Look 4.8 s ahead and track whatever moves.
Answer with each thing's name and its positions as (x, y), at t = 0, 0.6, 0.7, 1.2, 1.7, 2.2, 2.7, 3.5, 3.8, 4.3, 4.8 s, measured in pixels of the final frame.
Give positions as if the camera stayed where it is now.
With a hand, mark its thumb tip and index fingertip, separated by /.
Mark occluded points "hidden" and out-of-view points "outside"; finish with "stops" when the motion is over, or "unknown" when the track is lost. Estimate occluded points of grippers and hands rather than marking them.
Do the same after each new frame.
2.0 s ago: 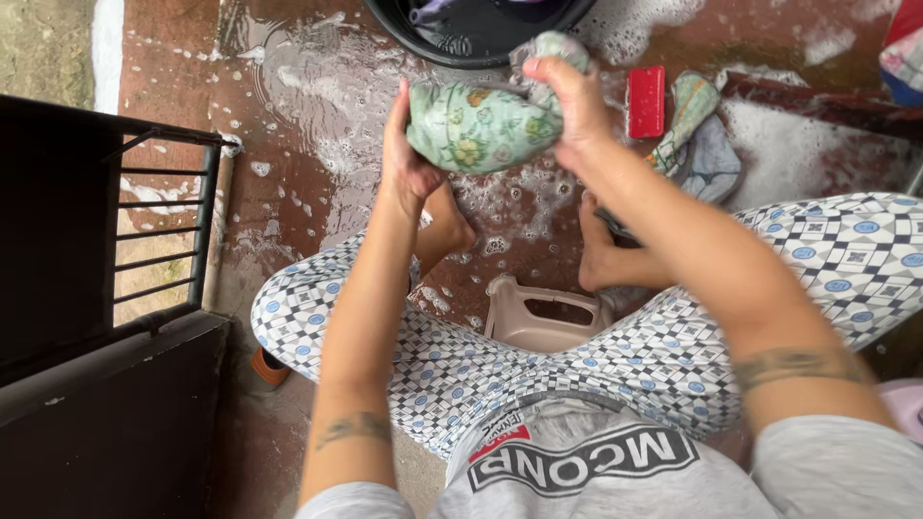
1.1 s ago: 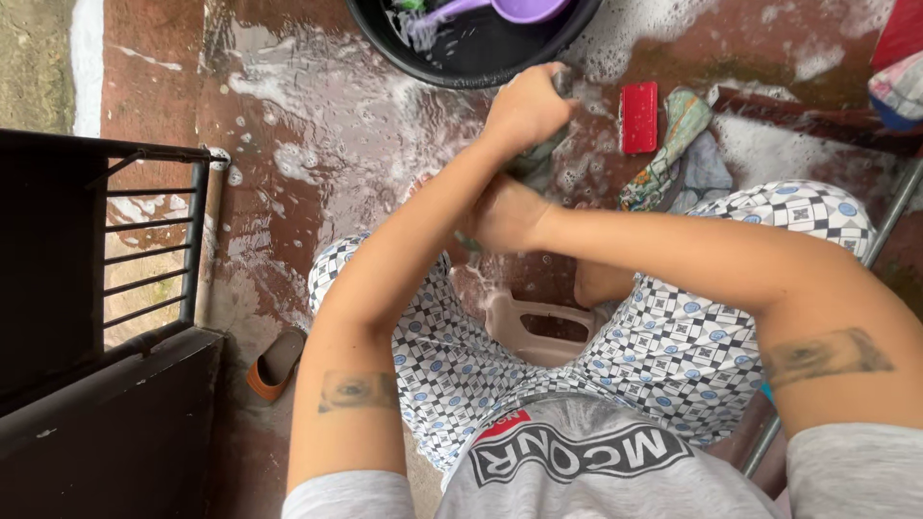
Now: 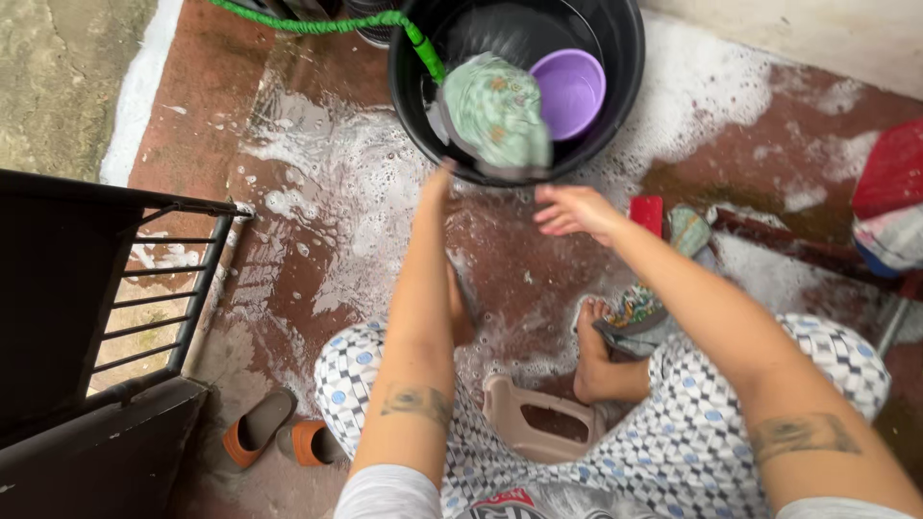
round green floral and grey cloth mat: (495, 112) (495, 112) (495, 112) (495, 112) (495, 112) (495, 112) (487, 251) (515, 187) (503, 180) (502, 175) (508, 203)
black plastic basin: (516, 69) (510, 85) (508, 106) (501, 197) stops
purple water dipper: (565, 94) (565, 94) (565, 94) (554, 215) (612, 229) (642, 160) (692, 184) stops
left hand: (438, 147)/(444, 159) (483, 190)/(481, 199) (481, 206)/(479, 215) (484, 294)/(457, 303) (513, 245)/(511, 242) (522, 238)/(503, 229) (463, 276)/(448, 270) (521, 251)/(485, 216) (499, 211)/(459, 210) (506, 206)/(491, 208) (507, 235)/(488, 211)
right hand: (555, 184)/(545, 193) (547, 189)/(549, 194) (546, 206)/(544, 210) (543, 263)/(544, 245) (556, 201)/(566, 199) (644, 165)/(650, 156) (525, 255)/(523, 248) (515, 224)/(555, 181) (522, 223)/(539, 190) (515, 210)/(536, 203) (509, 231)/(515, 195)

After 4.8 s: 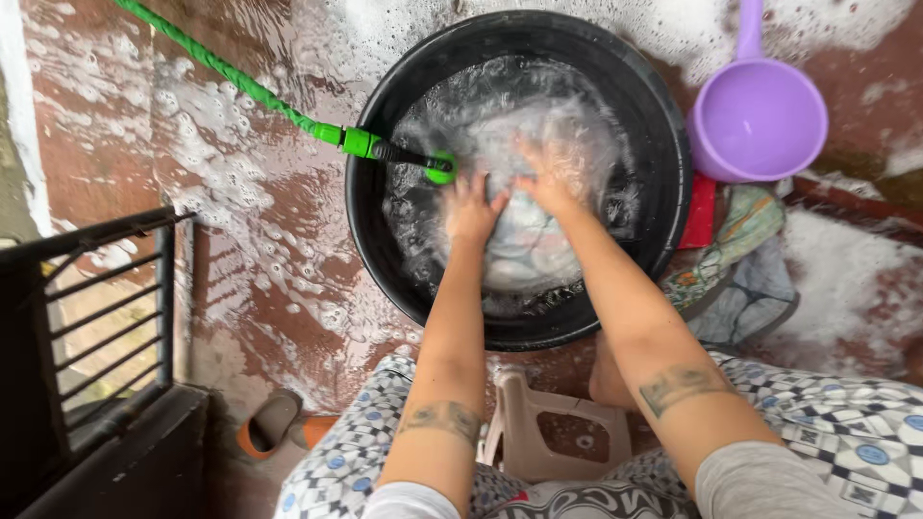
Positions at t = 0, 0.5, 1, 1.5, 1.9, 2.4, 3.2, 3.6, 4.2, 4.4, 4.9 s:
round green floral and grey cloth mat: (531, 202) (503, 169) (527, 211) (521, 221) (521, 211) (517, 226) (510, 211) (539, 202) (528, 231) (511, 245) (534, 231)
left hand: (510, 188)/(483, 155) (486, 134)/(499, 122) (514, 206)/(465, 194) (488, 210)/(443, 205) (495, 203)/(456, 187) (468, 168)/(473, 163) (494, 188)/(477, 179) (507, 161)/(479, 149) (508, 201)/(492, 206) (481, 184)/(470, 180) (510, 167)/(493, 174)
right hand: (511, 180)/(517, 134) (463, 189)/(490, 139) (550, 171)/(603, 146) (526, 216)/(549, 229) (518, 164)/(540, 134) (465, 216)/(475, 162) (494, 221)/(531, 182) (533, 156)/(558, 153) (517, 185)/(545, 157) (504, 202)/(516, 163) (548, 160)/(553, 155)

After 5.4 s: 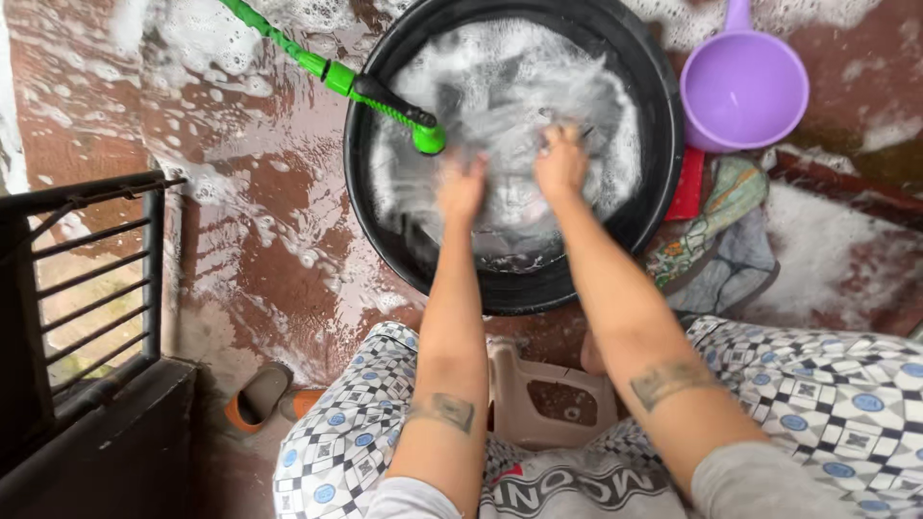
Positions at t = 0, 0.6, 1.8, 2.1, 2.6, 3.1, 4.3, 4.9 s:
round green floral and grey cloth mat: (512, 180) (512, 174) (485, 153) (512, 153) (529, 189) (516, 192) (507, 163) (523, 164)
left hand: (485, 157)/(451, 148) (501, 141)/(483, 143) (470, 130)/(478, 113) (515, 135)/(487, 148) (536, 166)/(517, 132) (497, 172)/(497, 162) (472, 140)/(472, 133) (504, 147)/(475, 130)
right hand: (532, 159)/(524, 140) (495, 158)/(508, 153) (460, 152)/(489, 95) (515, 106)/(537, 105) (532, 158)/(551, 123) (524, 191)/(546, 179) (506, 191)/(524, 154) (537, 136)/(560, 124)

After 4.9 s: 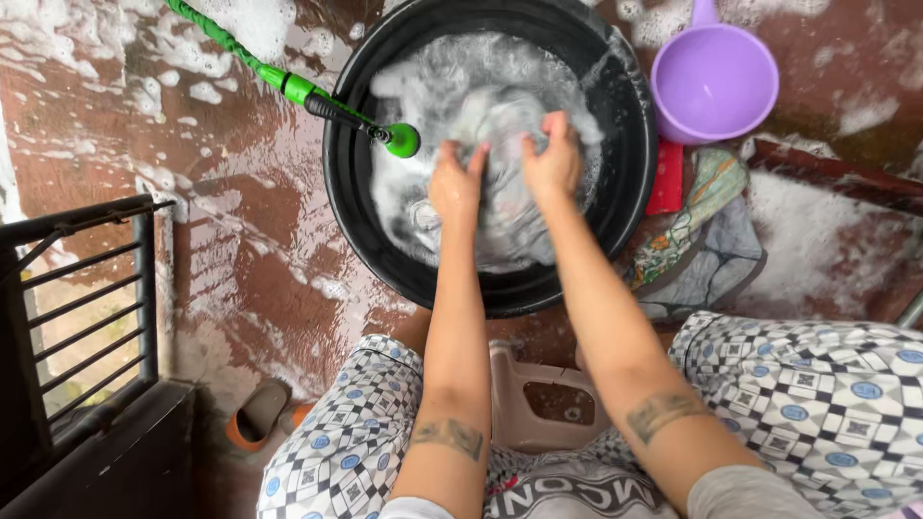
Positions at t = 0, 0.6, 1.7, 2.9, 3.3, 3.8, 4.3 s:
round green floral and grey cloth mat: (505, 166) (516, 202) (504, 179) (503, 185) (524, 210) (493, 48) (458, 26)
left hand: (486, 149)/(457, 133) (475, 156)/(452, 134) (474, 116)/(449, 101) (498, 222)/(474, 167) (507, 238)/(429, 178) outside (368, 44)/(365, 7)
right hand: (518, 137)/(540, 124) (539, 152)/(551, 130) (519, 92)/(531, 76) (524, 192)/(545, 162) (527, 168)/(542, 145) (775, 138)/(797, 77) (559, 81)/(422, 78)

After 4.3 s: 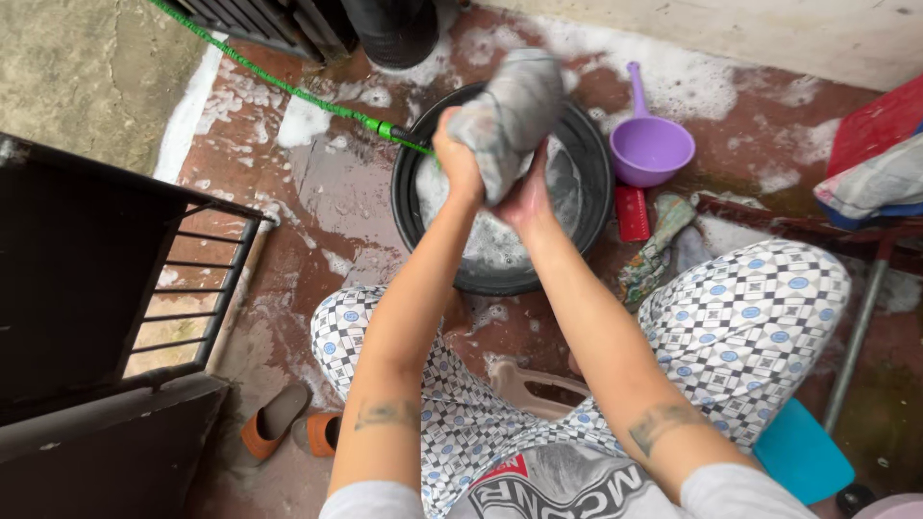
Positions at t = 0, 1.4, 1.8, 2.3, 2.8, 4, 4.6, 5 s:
round green floral and grey cloth mat: (508, 118) (485, 131) (507, 129) (507, 130) (503, 176) (520, 159) (455, 35) (459, 3)
left hand: (467, 125)/(468, 112) (455, 137)/(447, 129) (464, 131)/(478, 116) (434, 132)/(466, 124) (461, 148)/(506, 151) (495, 178)/(527, 189) outside/(534, 53) outside/(498, 13)
right hand: (550, 136)/(489, 141) (570, 128)/(530, 148) (577, 87)/(508, 94) (556, 85)/(521, 90) (506, 187)/(497, 150) (507, 116)/(517, 75) (365, 110)/(357, 94) (368, 188)/(354, 170)

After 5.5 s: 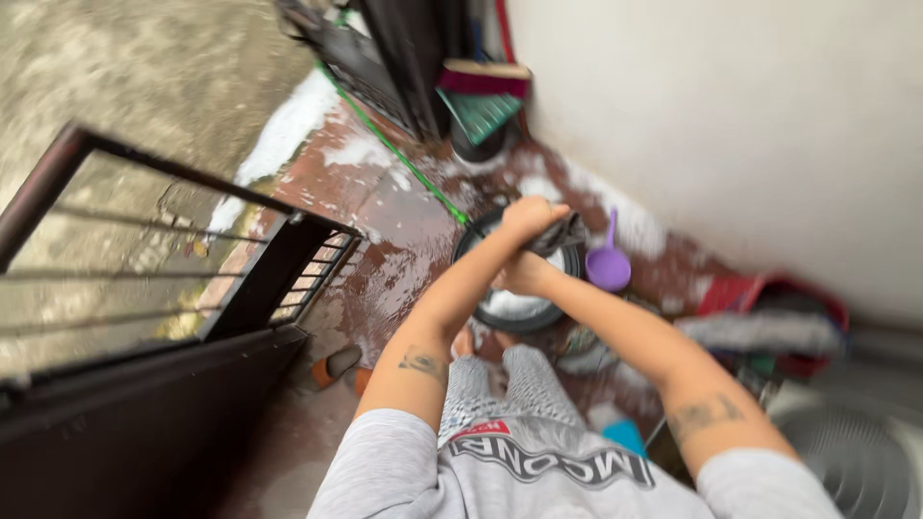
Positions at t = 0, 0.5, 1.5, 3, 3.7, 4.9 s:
round green floral and grey cloth mat: (545, 238) (454, 216) outside outside hidden hidden
green floral cloth with orange pattern: (637, 310) (637, 310) (637, 310) (637, 310) (637, 310) (668, 362)
left hand: (566, 208)/(546, 213) (396, 228)/(406, 219) outside (446, 327)/(447, 326) (614, 394)/(608, 392) (571, 311)/(567, 310)
right hand: (499, 278)/(489, 268) (484, 211)/(492, 173) outside (481, 356)/(479, 341) (644, 420)/(646, 417) (659, 372)/(670, 368)

